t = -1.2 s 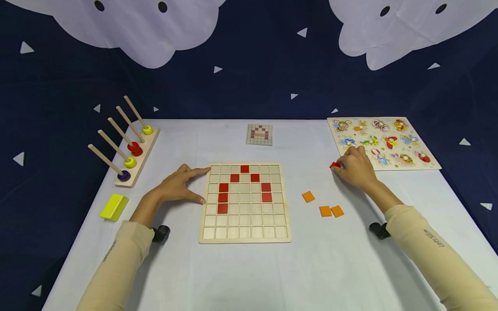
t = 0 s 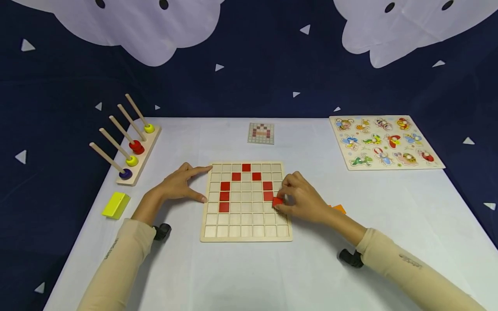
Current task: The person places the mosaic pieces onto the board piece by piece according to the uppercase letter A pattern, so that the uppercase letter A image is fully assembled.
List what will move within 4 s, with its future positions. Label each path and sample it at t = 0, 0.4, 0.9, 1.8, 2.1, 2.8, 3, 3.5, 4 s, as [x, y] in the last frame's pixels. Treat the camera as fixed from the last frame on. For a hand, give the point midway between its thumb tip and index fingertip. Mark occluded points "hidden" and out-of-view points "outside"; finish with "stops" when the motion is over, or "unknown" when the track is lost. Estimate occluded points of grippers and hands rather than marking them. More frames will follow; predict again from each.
red square mosaic tile: [278, 202] [269, 206] stops
orange square mosaic tile: [311, 195] [311, 195] [311, 195] [310, 197] [311, 197] [272, 194] [260, 195] [241, 195] [235, 196]
right hand: [278, 205] [270, 208] [270, 207] [313, 199] [313, 200] [276, 196] [264, 197] [244, 197] [237, 197]

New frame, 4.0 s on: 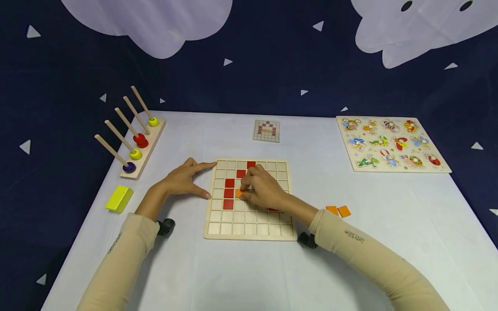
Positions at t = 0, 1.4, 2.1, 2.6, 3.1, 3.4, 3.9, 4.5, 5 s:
orange square mosaic tile: [331, 210] [331, 210] [328, 210] [298, 207] [268, 197] [257, 194] [252, 194] stops
right hand: [242, 195] [323, 211] [330, 214] [300, 210] [270, 199] [260, 196] [254, 196] [258, 196] [324, 210]

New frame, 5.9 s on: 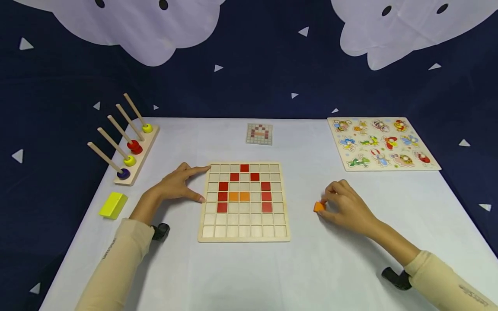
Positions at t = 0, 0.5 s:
orange square mosaic tile: [319, 207] [281, 201]
right hand: [322, 210] [284, 204]

